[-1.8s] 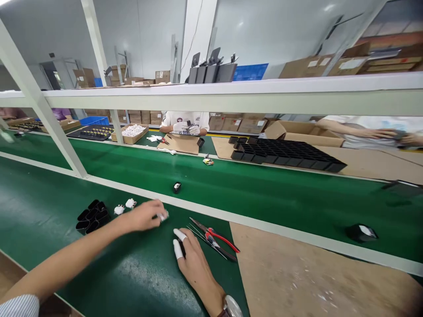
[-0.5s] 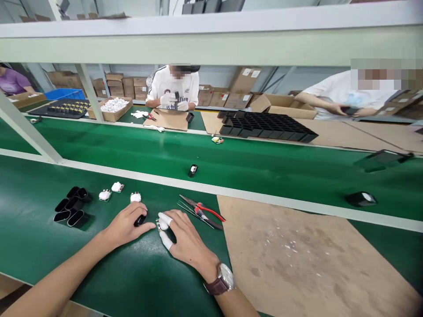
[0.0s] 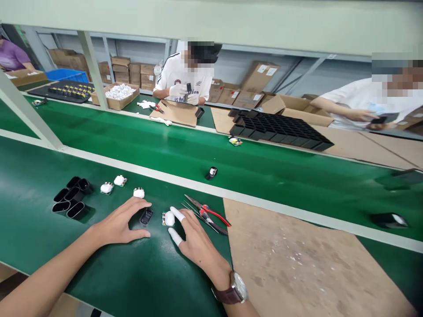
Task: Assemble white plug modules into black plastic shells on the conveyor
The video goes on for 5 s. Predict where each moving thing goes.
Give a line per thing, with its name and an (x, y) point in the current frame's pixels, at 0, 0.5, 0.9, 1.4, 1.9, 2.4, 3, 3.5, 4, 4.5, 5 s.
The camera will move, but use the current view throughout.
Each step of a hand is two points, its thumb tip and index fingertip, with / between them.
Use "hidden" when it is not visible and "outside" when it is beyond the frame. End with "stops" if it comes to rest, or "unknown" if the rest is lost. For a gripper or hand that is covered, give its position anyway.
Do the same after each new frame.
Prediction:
white plug module: (169, 218) (168, 218) (164, 222) (159, 225) (158, 225) (157, 225) (154, 225) (159, 227) (158, 225) (158, 225) (157, 232)
black plastic shell: (146, 217) (142, 222) (149, 221) (149, 220) (150, 222) (149, 226) (151, 226) (156, 229) (156, 229) (154, 229) (152, 234)
metal tweezers: (200, 218) (200, 218) (200, 218) (200, 218) (200, 218) (200, 218) (200, 218) (200, 218) (200, 218) (200, 218) (186, 216)
left hand: (146, 232)/(151, 205) (137, 225)/(151, 203) (150, 231)/(153, 202) (148, 228)/(154, 201) (149, 228)/(155, 203) (152, 232)/(158, 206) (151, 233)/(157, 233) (153, 233)/(156, 234) (152, 232)/(156, 233) (153, 233)/(156, 233) (157, 250)/(163, 228)
right hand: (173, 227)/(169, 208) (176, 224)/(169, 211) (172, 230)/(170, 213) (168, 234)/(162, 222) (167, 233)/(159, 221) (162, 236)/(159, 229) (162, 234)/(156, 224) (176, 229)/(163, 222) (173, 230)/(162, 225) (180, 223)/(170, 211) (195, 223)/(184, 220)

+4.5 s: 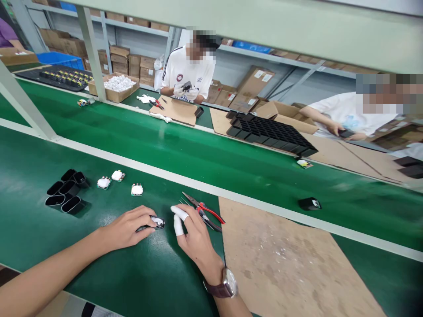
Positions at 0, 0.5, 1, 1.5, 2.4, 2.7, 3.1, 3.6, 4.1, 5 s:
white plug module: (157, 221) (157, 228) (160, 222) (161, 223) (159, 222) (160, 216) (159, 201) (159, 180) (158, 154) (158, 154)
black plastic shell: (153, 225) (151, 229) (153, 223) (153, 223) (152, 225) (156, 223) (160, 205) (142, 149) (156, 157) (156, 157)
white plug module: (137, 189) (137, 189) (137, 189) (137, 189) (137, 189) (137, 189) (137, 189) (137, 189) (137, 189) (151, 212)
black plastic shell: (71, 205) (71, 205) (71, 205) (71, 205) (71, 205) (71, 205) (71, 205) (71, 205) (71, 205) (127, 206)
metal tweezers: (198, 216) (185, 212) (168, 217) (170, 221) (186, 218) (174, 215) (179, 213) (185, 217) (183, 211) (175, 219)
left hand: (152, 228)/(155, 229) (156, 245)/(162, 224) (158, 233)/(158, 214) (159, 233)/(160, 215) (152, 228)/(156, 224) (153, 221)/(152, 218) (151, 200)/(145, 198) (139, 148)/(137, 148) (73, 177)/(65, 170) (130, 218)/(125, 216)
right hand: (179, 219)/(170, 207) (193, 220)/(182, 216) (180, 227)/(171, 229) (180, 230)/(172, 236) (167, 229)/(160, 220) (173, 220)/(168, 207) (182, 216)/(176, 210) (185, 216)/(178, 218) (179, 215)/(175, 209) (161, 220)/(149, 213)

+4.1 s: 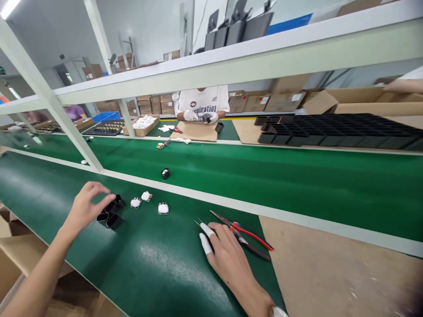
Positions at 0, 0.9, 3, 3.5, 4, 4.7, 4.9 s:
white plug module: (163, 209) (177, 231) hidden (173, 235) stops
black plastic shell: (112, 221) (154, 224) hidden (165, 233) stops
metal tweezers: (203, 226) (192, 231) stops
left hand: (114, 196)/(110, 192) (156, 233)/(152, 231) unknown
right hand: (206, 235)/(201, 228) (187, 239)/(174, 230) unknown

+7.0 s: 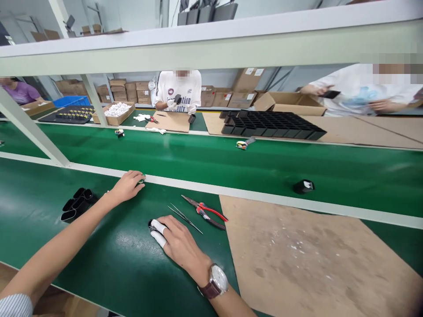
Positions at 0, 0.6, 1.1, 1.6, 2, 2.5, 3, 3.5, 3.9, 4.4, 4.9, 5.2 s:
white plug module: hidden hidden (149, 223) (145, 219) (145, 219) (145, 220) (146, 220) (146, 220) (146, 220) (146, 216) (145, 181) (137, 176)
black plastic shell: (152, 225) (159, 231) (146, 226) (143, 222) (143, 222) (143, 223) (144, 223) (144, 223) (145, 223) (146, 225) (142, 186) (131, 164)
white plug module: (140, 180) (142, 200) (139, 201) stops
metal tweezers: (186, 219) (186, 219) (174, 213) (164, 222) (164, 223) (162, 225) (162, 224) (163, 224) (168, 213) (170, 211) (176, 206) (177, 207)
left hand: (142, 183)/(145, 179) (146, 200)/(149, 194) (153, 233)/(155, 216) (153, 232)/(153, 210) (153, 233)/(153, 210) (153, 233)/(153, 211) (153, 233)/(153, 213) (153, 233)/(153, 213) (153, 235)/(153, 214) (151, 225)/(151, 224) (145, 184)/(142, 183) (133, 163)/(132, 163)
right hand: (155, 233)/(151, 225) (155, 234)/(154, 224) (182, 219)/(174, 216) (175, 224)/(168, 225) (175, 224)/(168, 226) (173, 229)/(169, 239) (174, 227)/(170, 234) (173, 225)/(166, 227) (179, 218)/(172, 214) (173, 216)/(170, 208) (187, 217)/(177, 208) (189, 217)/(177, 209)

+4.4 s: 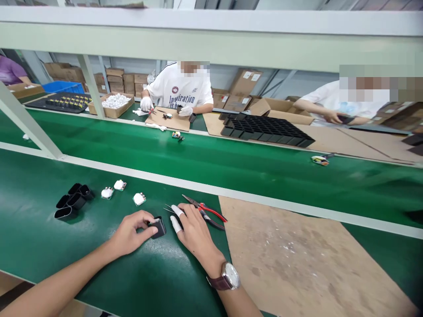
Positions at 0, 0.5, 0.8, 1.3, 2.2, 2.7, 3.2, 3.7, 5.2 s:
white plug module: (157, 219) (153, 179) (187, 180) (253, 181) stops
black plastic shell: (157, 229) (148, 183) (136, 160) (251, 183) stops
white plug module: (139, 199) (139, 199) (139, 199) (139, 199) (139, 199) (139, 199) (139, 199) (160, 222) (161, 224)
black plastic shell: (63, 213) (63, 213) (63, 213) (63, 213) (126, 217) (137, 214) (147, 211) (145, 215) (152, 223)
metal tweezers: (172, 210) (176, 204) (177, 205) (177, 205) (177, 206) (169, 212) (178, 207) (186, 216) (186, 216)
left hand: (155, 225)/(154, 224) (148, 182)/(145, 181) (135, 159)/(133, 159) (89, 193)/(87, 185) (131, 219)/(125, 223) (165, 212)/(169, 212) (141, 189)/(140, 198) (149, 225)/(154, 205) (154, 227)/(160, 207)
right hand: (176, 216)/(173, 207) (189, 217)/(179, 207) (191, 217)/(180, 208) (173, 214)/(169, 206) (181, 209)/(178, 208) (180, 223)/(172, 212) (183, 215)/(178, 210) (165, 226)/(159, 216) (167, 230)/(161, 222)

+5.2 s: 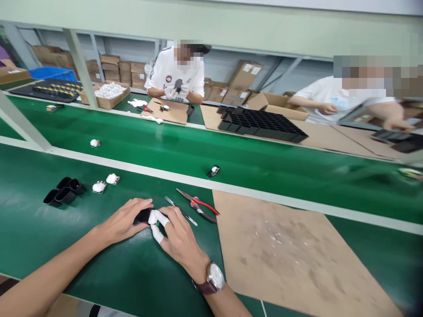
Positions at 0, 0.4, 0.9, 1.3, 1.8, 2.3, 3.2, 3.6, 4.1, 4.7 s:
black plastic shell: (143, 217) (145, 213) (147, 212) (144, 214) (144, 211) (141, 213) (151, 214) (154, 216) (154, 216) (150, 217)
white plug module: (95, 143) (95, 143) (95, 143) (95, 143) (95, 143) (95, 143) (95, 143) (158, 155) (147, 178) (133, 185)
metal tweezers: (181, 211) (181, 211) (181, 211) (181, 211) (181, 211) (181, 211) (181, 211) (181, 211) (181, 211) (168, 206)
left hand: (146, 221)/(152, 200) (148, 221)/(153, 201) (149, 219)/(153, 201) (150, 220)/(154, 204) (147, 218)/(150, 200) (145, 218)/(149, 202) (145, 205)/(157, 194) (162, 163)/(165, 157) (147, 181)/(153, 178) (149, 222)/(155, 204)
right hand: (158, 223)/(152, 216) (154, 225)/(157, 219) (157, 224)/(156, 217) (156, 223)/(155, 216) (161, 222)/(158, 214) (159, 224)/(152, 218) (158, 221)/(151, 209) (159, 223)/(150, 215) (159, 222)/(148, 214) (178, 211)/(169, 204)

